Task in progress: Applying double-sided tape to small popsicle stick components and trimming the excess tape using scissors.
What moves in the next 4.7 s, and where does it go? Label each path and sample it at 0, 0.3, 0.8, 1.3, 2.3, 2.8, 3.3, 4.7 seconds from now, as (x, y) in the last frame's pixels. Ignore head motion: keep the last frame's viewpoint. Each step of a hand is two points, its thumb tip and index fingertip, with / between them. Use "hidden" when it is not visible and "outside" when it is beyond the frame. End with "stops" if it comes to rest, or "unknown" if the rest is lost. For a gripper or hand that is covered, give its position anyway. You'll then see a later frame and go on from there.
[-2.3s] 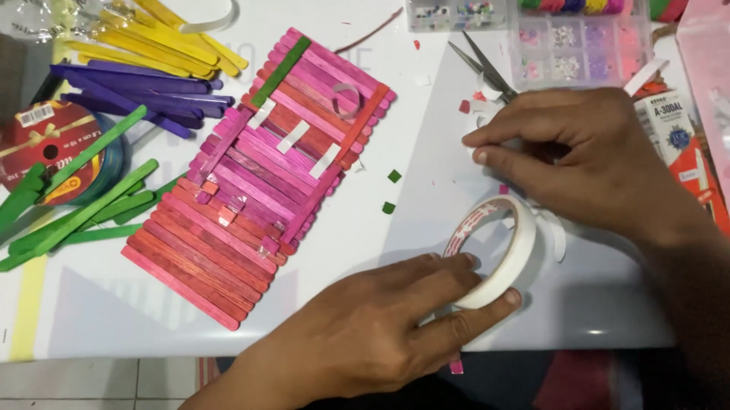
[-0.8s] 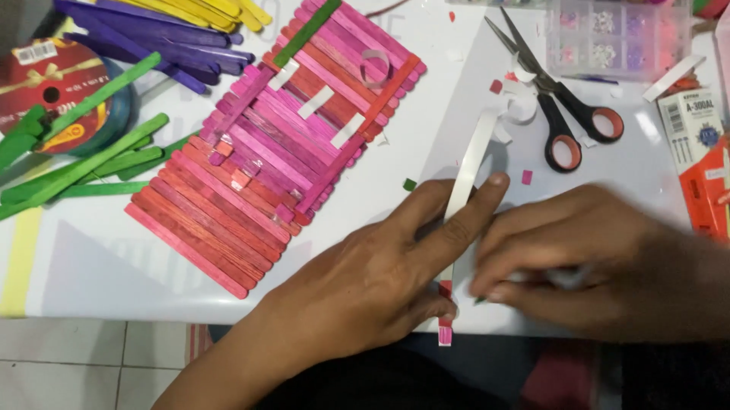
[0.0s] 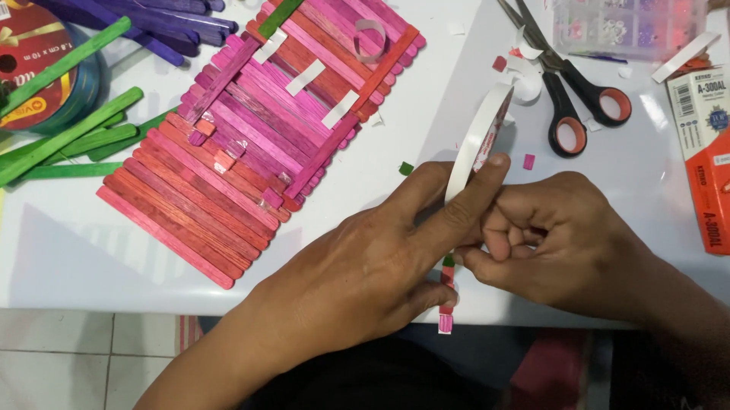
white double-sided tape roll: (479, 146) (480, 144) (481, 142) (484, 146) (484, 144) (486, 140) (532, 184) (467, 125)
small green popsicle stick piece: (448, 261) (450, 258) (448, 257) (447, 261) (451, 260) hidden hidden (449, 238)
left hand: (445, 289)/(502, 166) (446, 290)/(499, 164) (447, 292)/(497, 162) (446, 289)/(500, 163) (447, 302)/(501, 160) (449, 284)/(499, 155) (463, 264)/(554, 212) (446, 266)/(490, 145)
right hand: (466, 255)/(513, 263) (465, 254)/(511, 260) (464, 255)/(516, 258) (466, 262)/(519, 264) (471, 258)/(551, 250) (459, 260)/(524, 265) (476, 89)/(465, 77) (482, 246)/(478, 248)

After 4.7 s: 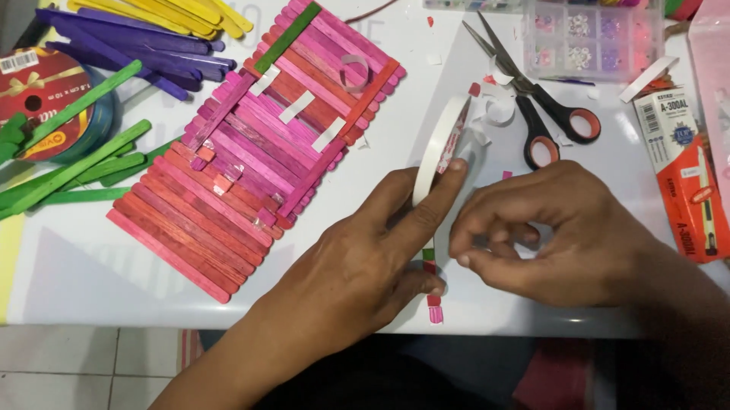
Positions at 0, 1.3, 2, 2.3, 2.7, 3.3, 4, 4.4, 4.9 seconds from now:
left hand: (431, 281)/(460, 169) (417, 264)/(456, 176) (417, 266)/(455, 177) (411, 255)/(454, 176) (416, 263)/(454, 175) (416, 269)/(460, 175) stops
right hand: (461, 261)/(457, 263) (452, 245)/(508, 248) (454, 240)/(514, 247) (455, 235)/(507, 249) (463, 249)/(486, 262) (467, 249)/(497, 255) (466, 251)/(501, 253) (460, 256)/(502, 252) (457, 253)/(476, 264)

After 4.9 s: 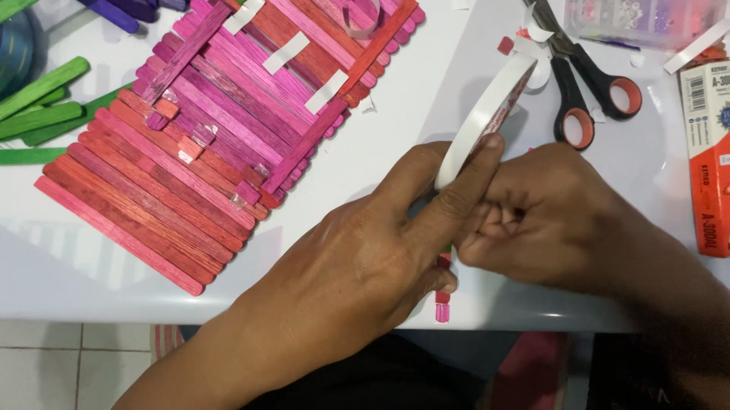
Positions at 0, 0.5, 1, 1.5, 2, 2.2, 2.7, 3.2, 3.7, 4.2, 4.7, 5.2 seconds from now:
white double-sided tape roll: (485, 121) (488, 125) (495, 125) (503, 131) (488, 100) (476, 92) (476, 91) (479, 104) (522, 134) (567, 132) (563, 136) (557, 142)
black and red scissors: (569, 55) (569, 55) (569, 55) (592, 72) (686, 112) (636, 201) (612, 229) (618, 243) (615, 263) (619, 258) (616, 270) (611, 263)
small green popsicle stick piece: (446, 249) (451, 249) (459, 250) (454, 254) (455, 256) (478, 255) (478, 248) (476, 270) (474, 294) (483, 320) hidden hidden
small green popsicle stick piece: hidden (448, 239) (460, 237) (457, 240) (454, 244) (472, 241) (474, 235) (475, 259) (475, 286) (483, 310) hidden hidden
left hand: (429, 261)/(497, 145) (441, 281)/(497, 150) (460, 279)/(517, 153) (459, 279)/(534, 169) (454, 261)/(530, 139) (447, 251)/(536, 130) (460, 255)/(555, 146) (453, 258)/(580, 157) (459, 301)/(618, 193) (460, 302)/(660, 240) (421, 274)/(631, 259) (421, 269)/(629, 260)
right hand: (471, 239)/(495, 253) (464, 233)/(487, 245) (575, 119)/(615, 101) (610, 121)/(617, 106) (692, 135)/(659, 120) (653, 241)/(612, 178) (670, 273)/(619, 238) (695, 245)/(619, 255) (683, 261)/(616, 262) (690, 256)/(621, 262) (716, 262)/(614, 257) (670, 260)/(608, 246)

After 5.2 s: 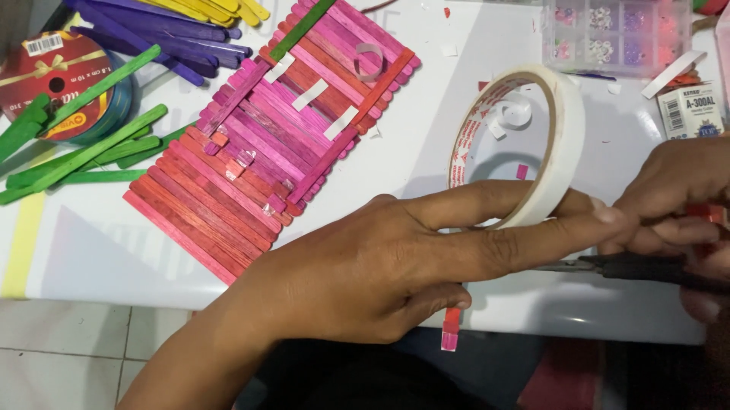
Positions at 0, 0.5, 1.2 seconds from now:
white double-sided tape roll: (516, 148) (507, 149) (499, 144)
black and red scissors: (605, 266) (595, 262) (593, 256)
left hand: (416, 260)/(576, 238) (413, 266)/(576, 216) (414, 254)/(570, 205)

